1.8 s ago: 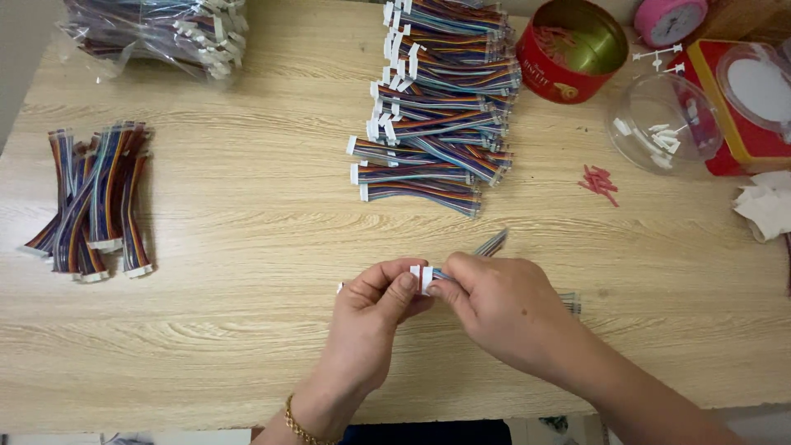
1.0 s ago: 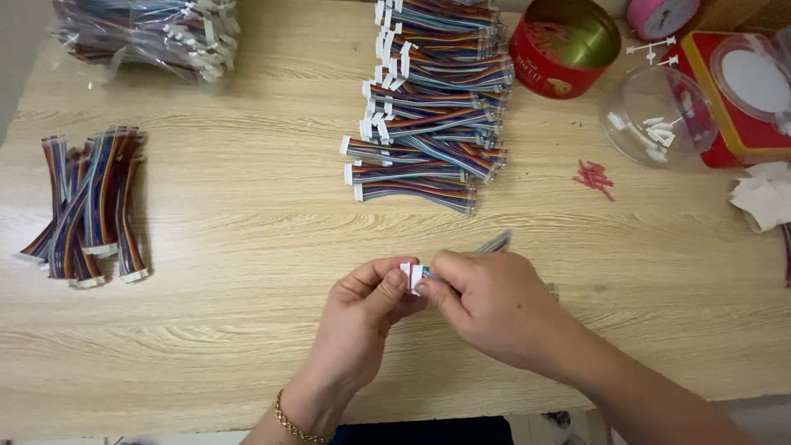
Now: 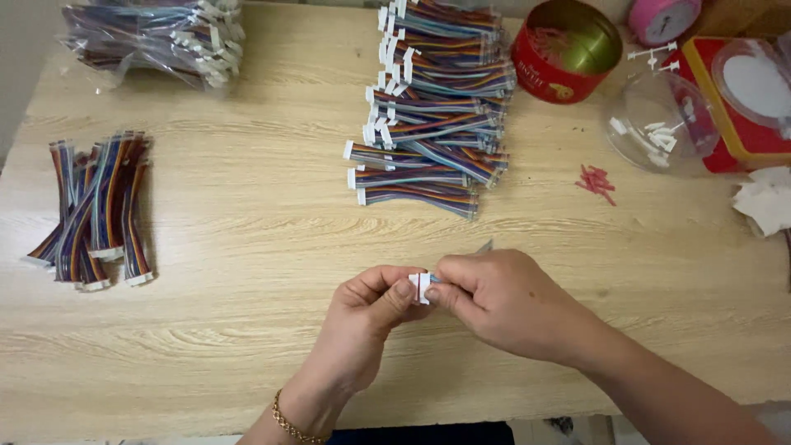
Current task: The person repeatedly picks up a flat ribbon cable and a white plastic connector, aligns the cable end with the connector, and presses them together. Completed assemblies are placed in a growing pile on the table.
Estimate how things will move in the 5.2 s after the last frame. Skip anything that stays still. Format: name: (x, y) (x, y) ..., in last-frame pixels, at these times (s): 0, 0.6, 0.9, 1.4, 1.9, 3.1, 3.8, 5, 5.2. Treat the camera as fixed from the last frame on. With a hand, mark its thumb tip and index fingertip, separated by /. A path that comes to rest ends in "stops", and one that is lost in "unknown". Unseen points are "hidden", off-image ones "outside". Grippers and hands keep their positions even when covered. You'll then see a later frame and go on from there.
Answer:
rainbow ribbon cable with white connector and red clip: (457, 269) (453, 268) (436, 267) (412, 272) (414, 278) (472, 267) (446, 278) (415, 284) (417, 278)
rainbow ribbon cable with white connector: (435, 286) (434, 287) (447, 249) (444, 276) (444, 281) (443, 305) (442, 296) stops
left hand: (408, 282)/(423, 278) (412, 289)/(424, 287) (383, 259)/(402, 255) (390, 267)/(406, 268) (396, 271)/(412, 271) (408, 296)/(415, 267) (407, 288)/(411, 262) (399, 286)/(411, 267) (398, 287)/(407, 264)
right hand: (432, 295)/(444, 297) (432, 296)/(451, 297) (420, 294)/(435, 266) (409, 298)/(400, 257) (428, 298)/(400, 259) (428, 324)/(401, 275) (428, 315)/(410, 271) (421, 321)/(394, 267) (425, 320)/(395, 268)

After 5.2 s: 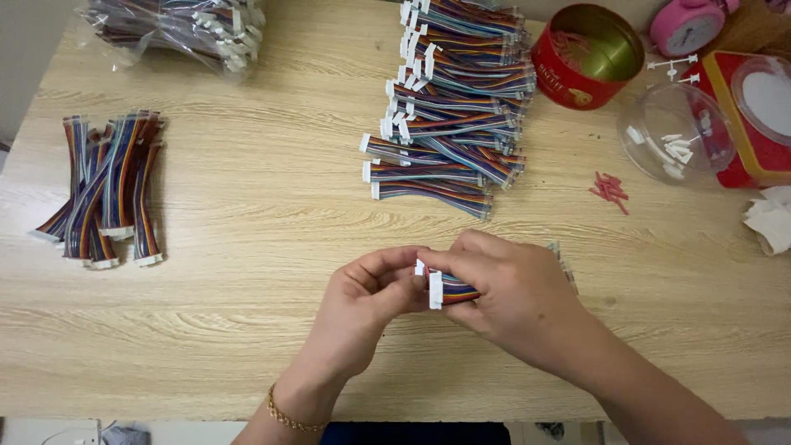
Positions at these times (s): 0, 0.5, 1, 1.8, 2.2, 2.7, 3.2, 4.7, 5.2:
rainbow ribbon cable with white connector and red clip: (435, 269) (431, 279) (432, 282) (429, 273) (426, 271) (473, 250) (458, 248) (462, 244) (469, 245)
rainbow ribbon cable with white connector: (461, 289) (454, 302) (450, 308) (451, 288) (452, 283) (456, 272) (447, 271) stops
left hand: (416, 277)/(424, 255) (416, 288)/(428, 251) (424, 282)/(427, 248) (416, 282)/(412, 242) (410, 275)/(416, 246) (402, 266)/(413, 246) (414, 275)/(425, 255) (409, 271)/(420, 258) (415, 278)/(427, 265)
right hand: (442, 311)/(416, 257) (439, 322)/(416, 268) (434, 319)/(418, 269) (432, 303)/(417, 262) (439, 301)/(419, 259) (443, 284)/(462, 279) (436, 282)/(454, 283) (437, 276)/(456, 282) (442, 282)/(463, 283)

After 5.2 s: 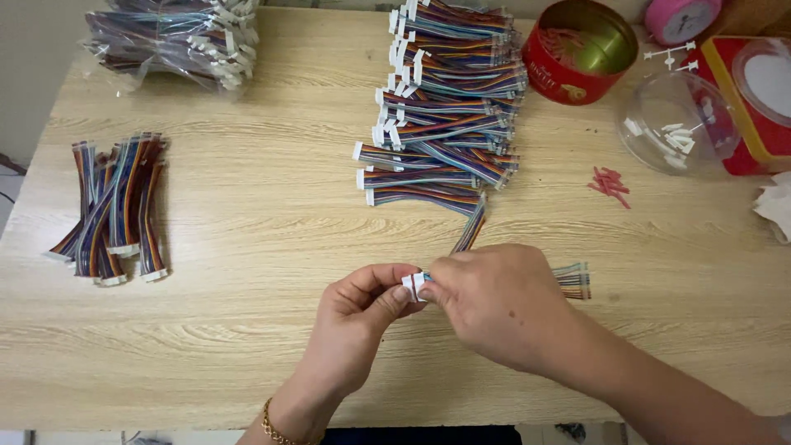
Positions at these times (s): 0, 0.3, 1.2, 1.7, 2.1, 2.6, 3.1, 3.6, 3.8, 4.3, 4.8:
rainbow ribbon cable with white connector and red clip: (455, 255) (456, 255) (415, 287) (418, 293) (426, 292) (421, 295) (421, 293) (421, 297) (420, 294) (425, 282) (423, 246)
rainbow ribbon cable with white connector: (433, 284) (430, 285) (446, 293) (445, 305) (448, 313) (445, 314) (446, 307) (444, 319) (452, 309) (456, 279) (432, 283)
left hand: (404, 289)/(416, 276) (404, 287)/(418, 274) (395, 284)/(408, 267) (389, 284)/(401, 275) (390, 284)/(403, 277) (392, 280)/(407, 275) (393, 282)/(402, 278) (391, 282)/(403, 278) (393, 283)/(403, 277) (395, 285)/(402, 278) (396, 281)/(396, 271)
right hand: (428, 293)/(449, 293) (427, 289)/(441, 291) (411, 316)/(401, 268) (408, 324)/(405, 278) (405, 330)/(407, 281) (418, 327)/(397, 277) (417, 327)/(399, 276) (401, 326)/(405, 287) (414, 323)/(410, 284) (419, 295)/(413, 283) (402, 296)/(405, 256)

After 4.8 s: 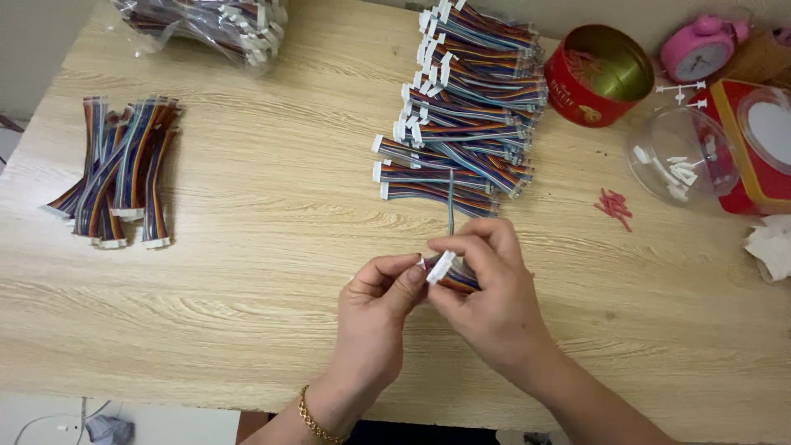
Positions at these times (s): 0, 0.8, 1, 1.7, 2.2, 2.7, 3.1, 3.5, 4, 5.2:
rainbow ribbon cable with white connector and red clip: (450, 241) (435, 230) (433, 229) (464, 241) (450, 239) (453, 256) (435, 283) stops
rainbow ribbon cable with white connector: (460, 277) (443, 261) (438, 260) (463, 261) (452, 273) (457, 274) (462, 264) (452, 261) (460, 254) (457, 264)
right hand: (428, 287)/(436, 248) (419, 275)/(420, 265) (419, 274)/(428, 263) (437, 270)/(432, 257) (432, 284)/(442, 273) (429, 282)/(432, 269) (437, 277)/(446, 278) (432, 274)/(448, 267) (434, 269)/(441, 272) (433, 283)/(447, 267)

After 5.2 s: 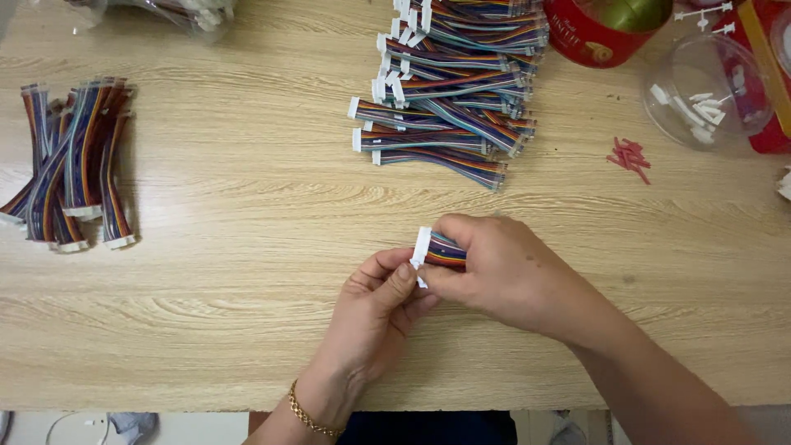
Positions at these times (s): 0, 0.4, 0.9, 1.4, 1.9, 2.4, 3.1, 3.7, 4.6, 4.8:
rainbow ribbon cable with white connector and red clip: (425, 277) (431, 267) (424, 272) (428, 266) (426, 276) (431, 272) (429, 271) (460, 256) (449, 278) (449, 290)
rainbow ribbon cable with white connector: (446, 251) (442, 249) (454, 248) (455, 247) (453, 252) (445, 254) (448, 257) (446, 272) (533, 273) (526, 328)
left hand: (405, 266)/(413, 258) (406, 269)/(413, 260) (404, 265)/(414, 255) (413, 271)/(420, 253) (412, 274)/(419, 258) (413, 276)/(418, 261) (417, 279)/(420, 262) (417, 289)/(397, 256) (403, 280)/(387, 263) (409, 261)/(403, 246)
right hand: (418, 275)/(436, 255) (418, 276)/(429, 256) (427, 272)/(436, 254) (424, 268)/(439, 256) (425, 276)/(441, 254) (421, 279)/(426, 256) (431, 284)/(427, 263) (423, 294)/(426, 269) (493, 303)/(512, 291) (497, 350)/(514, 333)

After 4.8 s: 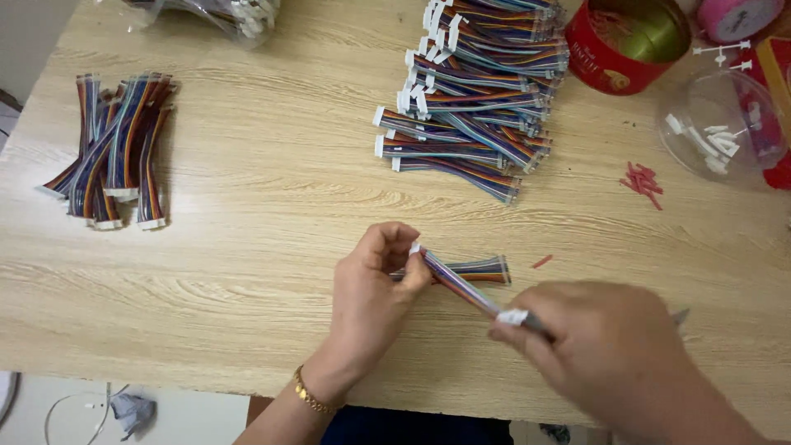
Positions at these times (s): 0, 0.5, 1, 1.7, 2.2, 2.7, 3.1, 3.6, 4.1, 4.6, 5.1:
rainbow ribbon cable with white connector and red clip: (460, 283) (458, 276) (473, 303) (476, 302) (474, 295) (469, 293) (464, 283) (446, 268) (451, 270) (449, 263) (465, 265)
rainbow ribbon cable with white connector: (531, 323) (495, 285) (484, 262) (481, 259) (492, 260) (489, 261) (477, 252) (480, 270) (463, 267) (475, 257) (475, 274)
left hand: (423, 254)/(418, 240) (445, 274)/(440, 248) (445, 282)/(433, 250) (444, 287)/(435, 257) (444, 282)/(428, 245) (444, 281)/(442, 254) (435, 277)/(437, 244) (421, 265)/(431, 250) (432, 275)/(441, 262) (424, 263)/(434, 248) (416, 261)/(429, 248)
right hand: (503, 341)/(519, 328) (469, 293)/(469, 267) (450, 278)/(456, 287) (450, 275)/(456, 283) (456, 274)/(451, 268) (453, 273)/(446, 264) (451, 265)/(442, 253) (462, 280)/(484, 279) (456, 278)/(474, 275) (463, 264)/(470, 259) (454, 299)/(448, 242)

